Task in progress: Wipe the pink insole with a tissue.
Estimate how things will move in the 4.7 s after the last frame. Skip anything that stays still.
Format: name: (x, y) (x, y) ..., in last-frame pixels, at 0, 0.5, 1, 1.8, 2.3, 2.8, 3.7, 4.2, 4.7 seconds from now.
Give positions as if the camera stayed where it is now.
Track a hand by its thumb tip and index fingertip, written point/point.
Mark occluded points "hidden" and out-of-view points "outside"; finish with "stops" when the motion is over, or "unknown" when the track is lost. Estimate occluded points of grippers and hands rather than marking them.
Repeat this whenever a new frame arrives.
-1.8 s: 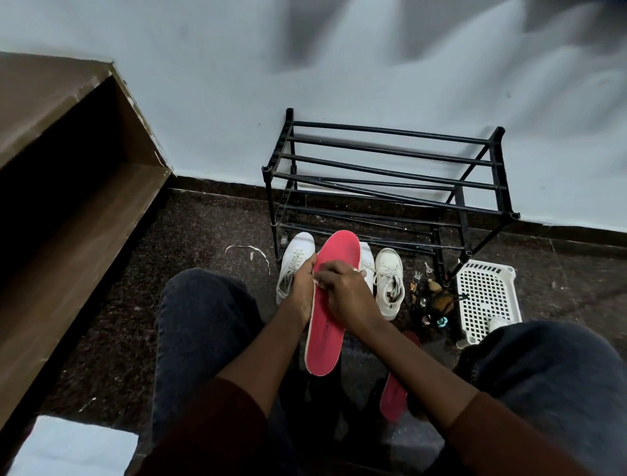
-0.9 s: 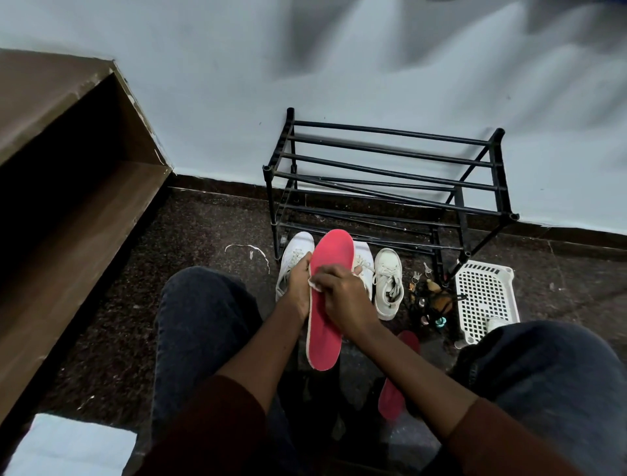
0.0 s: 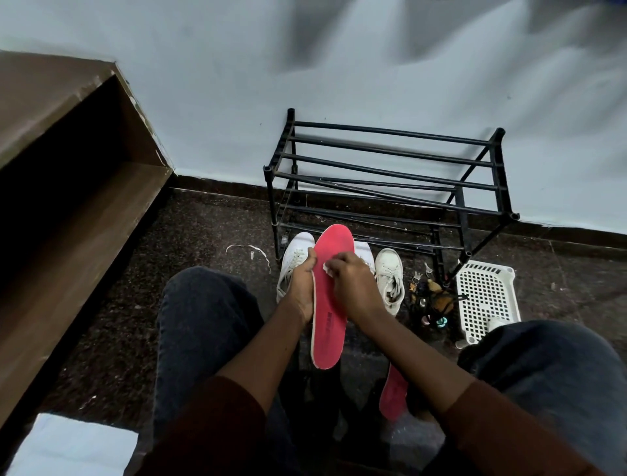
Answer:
pink insole: (331, 296) (333, 295) (327, 287) (330, 292) (336, 298) (333, 302) (335, 309) stops
crumpled white tissue: (327, 267) (336, 253) (334, 279) (340, 275) (342, 241) (325, 289) (332, 255) (320, 274) (338, 249)
left hand: (314, 249)/(345, 258) (314, 249)/(345, 256) (304, 246)/(336, 256) (307, 250)/(340, 262) (316, 253)/(346, 261) (310, 251)/(348, 269) (329, 256)/(352, 265) (322, 260)/(344, 265) (332, 258)/(357, 267)
right hand: (334, 268)/(329, 268) (344, 257)/(340, 260) (341, 280)/(334, 278) (346, 275)/(343, 276) (351, 243)/(346, 245) (335, 297)/(323, 293) (343, 266)/(337, 265) (331, 278)/(320, 275) (345, 255)/(336, 256)

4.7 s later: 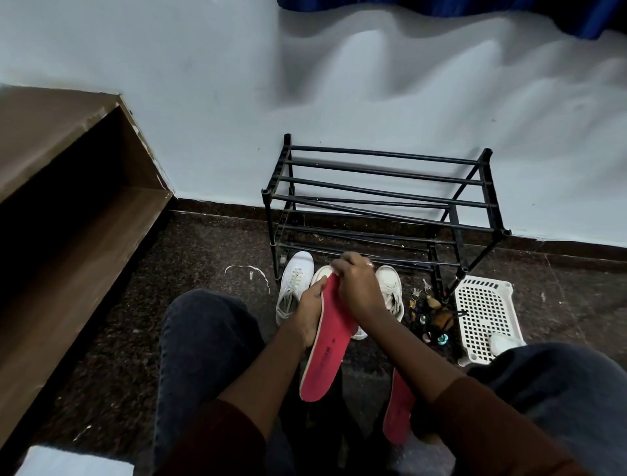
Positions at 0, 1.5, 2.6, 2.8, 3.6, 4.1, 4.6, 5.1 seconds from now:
pink insole: (332, 332) (333, 327) (329, 319) (332, 317) (333, 312) (324, 296) (334, 282) (326, 281)
crumpled white tissue: (335, 269) (349, 262) (313, 297) (332, 287) (333, 278) (312, 305) (324, 276) (316, 308)
left hand: (330, 278)/(354, 287) (325, 276)/(353, 289) (304, 268)/(342, 284) (306, 269)/(345, 283) (308, 259)/(349, 278) (313, 271)/(341, 284) (316, 272)/(345, 277) (312, 265)/(347, 277)
right hand: (342, 275)/(334, 276) (360, 268)/(353, 267) (322, 294)/(314, 290) (339, 288)/(335, 288) (342, 279)/(335, 273) (321, 304)/(311, 301) (331, 275)/(326, 272) (323, 317)/(316, 313)

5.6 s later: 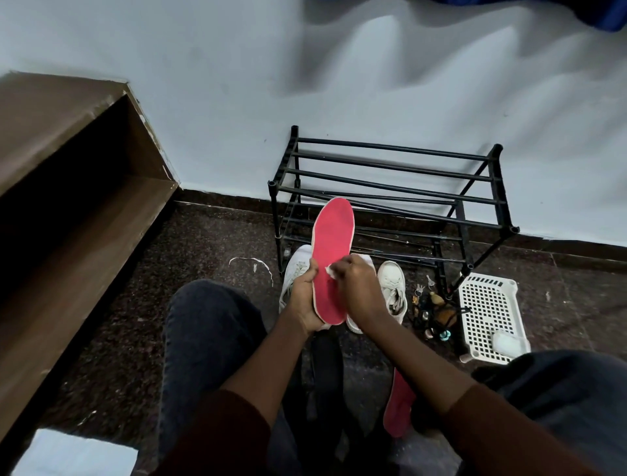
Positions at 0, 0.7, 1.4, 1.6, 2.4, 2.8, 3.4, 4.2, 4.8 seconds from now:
pink insole: (332, 261) (344, 279) (360, 313) (356, 321) (368, 384) stops
pink insole: (402, 392) (402, 392) (402, 392) (402, 392) (402, 392) (402, 392) (406, 390) (391, 295) (380, 257)
crumpled white tissue: (331, 271) (347, 251) (348, 314) (342, 343) (370, 384) (373, 388) (404, 413) (402, 307) (369, 275)
left hand: (315, 264)/(347, 269) (335, 271)/(357, 280) (345, 296)/(372, 311) (345, 309)/(371, 327) (366, 386)/(364, 370) (360, 385)/(359, 376) (401, 410)/(394, 397) (387, 297)/(411, 299) (368, 258)/(395, 264)
right hand: (337, 274)/(332, 272) (353, 255)/(349, 255) (354, 324)/(345, 317) (346, 360)/(340, 350) (372, 388)/(370, 385) (377, 394)/(373, 387) (412, 414)/(409, 414) (404, 308)/(399, 312) (373, 280)/(363, 275)

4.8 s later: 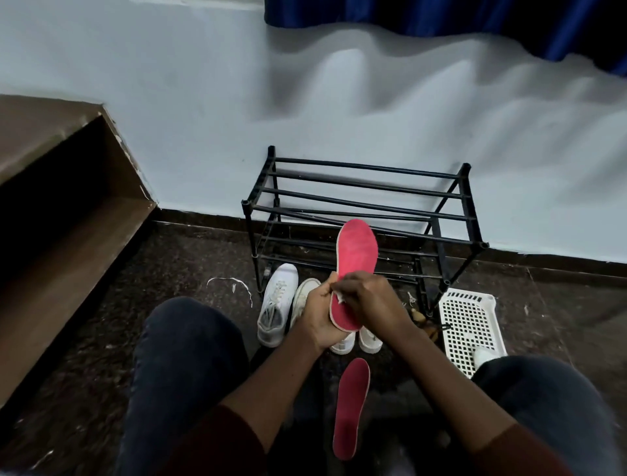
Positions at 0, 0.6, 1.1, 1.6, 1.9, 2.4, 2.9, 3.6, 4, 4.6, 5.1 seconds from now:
pink insole: (353, 275) (333, 270) (324, 263) (317, 254) (305, 262) (313, 253) (325, 263) (331, 274) (324, 274) (313, 261) (319, 256)
crumpled white tissue: (339, 293) (318, 290) (306, 279) (312, 281) (298, 310) (315, 287) (319, 271) (313, 261) (305, 306) (299, 307) (307, 276)
left hand: (339, 276)/(366, 281) (319, 263)/(353, 276) (307, 261)/(335, 268) (298, 254)/(333, 264) (288, 255)/(324, 259) (295, 259)/(330, 262) (306, 266)/(337, 272) (312, 271)/(342, 275) (291, 263)/(337, 278) (294, 261)/(333, 272) (294, 258)/(336, 267)
right hand: (342, 299)/(332, 294) (324, 294)/(317, 296) (309, 274)/(310, 249) (320, 285)/(312, 282) (303, 317)/(299, 320) (323, 287)/(318, 287) (326, 274)/(323, 277) (321, 262)/(317, 263) (309, 305)/(303, 301) (308, 310)/(297, 305) (314, 276)/(308, 272)

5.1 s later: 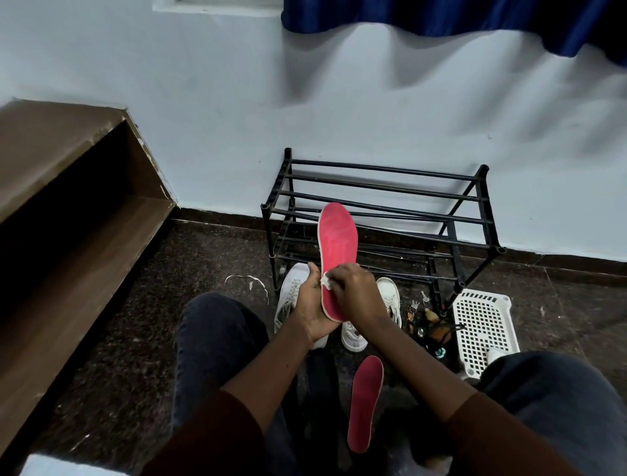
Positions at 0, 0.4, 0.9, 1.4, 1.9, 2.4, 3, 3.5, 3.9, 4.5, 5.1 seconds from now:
pink insole: (337, 261) (337, 269) (334, 258) (331, 254) (325, 257) (330, 276) (337, 284) (350, 292) (351, 294) (351, 290) (350, 300)
crumpled white tissue: (326, 281) (339, 303) (351, 305) (350, 299) (348, 298) (352, 308) (323, 322) (341, 280) (329, 305) (337, 289) (348, 262)
left hand: (313, 263)/(354, 272) (331, 274)/(361, 276) (332, 262)/(349, 258) (326, 261)/(346, 258) (322, 259)/(345, 257) (317, 255)/(353, 263) (323, 261)/(359, 275) (356, 272)/(369, 277) (349, 268)/(367, 283) (341, 267)/(366, 281) (345, 277)/(367, 288)
right hand: (333, 281)/(327, 278) (346, 307)/(341, 307) (357, 308)/(351, 303) (359, 301)/(352, 297) (354, 302)/(344, 295) (357, 312)/(349, 308) (332, 328)/(319, 323) (351, 283)/(339, 286) (342, 313)/(328, 309) (349, 300)/(335, 299) (359, 264)/(349, 263)

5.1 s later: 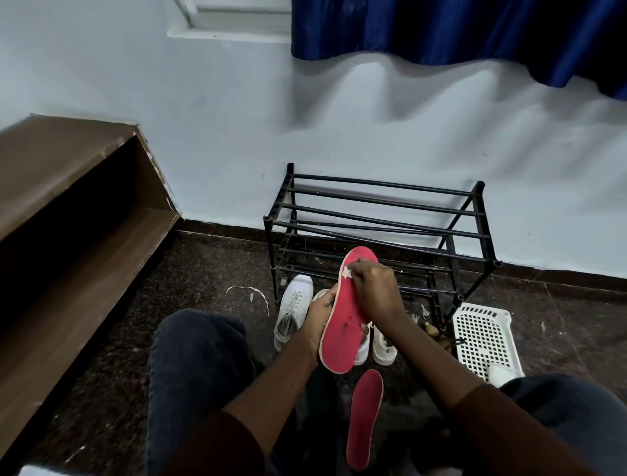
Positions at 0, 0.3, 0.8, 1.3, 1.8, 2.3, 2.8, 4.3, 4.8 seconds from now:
pink insole: (349, 310) (341, 299) (345, 295) (339, 287) (340, 280) (344, 272) (325, 273) (342, 272) (330, 275)
crumpled white tissue: (347, 273) (329, 315) (350, 277) (331, 318) (330, 298) (333, 284) (323, 322) (338, 295) (332, 313)
left hand: (343, 288)/(365, 298) (320, 273)/(366, 289) (333, 277)/(359, 286) (322, 267)/(356, 280) (334, 257)/(365, 274) (329, 259)/(357, 270) (310, 257)/(344, 267) (324, 260)/(364, 273) (313, 260)/(353, 266)
right hand: (357, 275)/(348, 274) (340, 317)/(331, 319) (360, 283)/(352, 284) (342, 324)/(334, 325) (344, 302)/(330, 302) (344, 282)/(332, 286) (339, 324)/(321, 319) (345, 296)/(336, 299) (339, 314)/(328, 315)

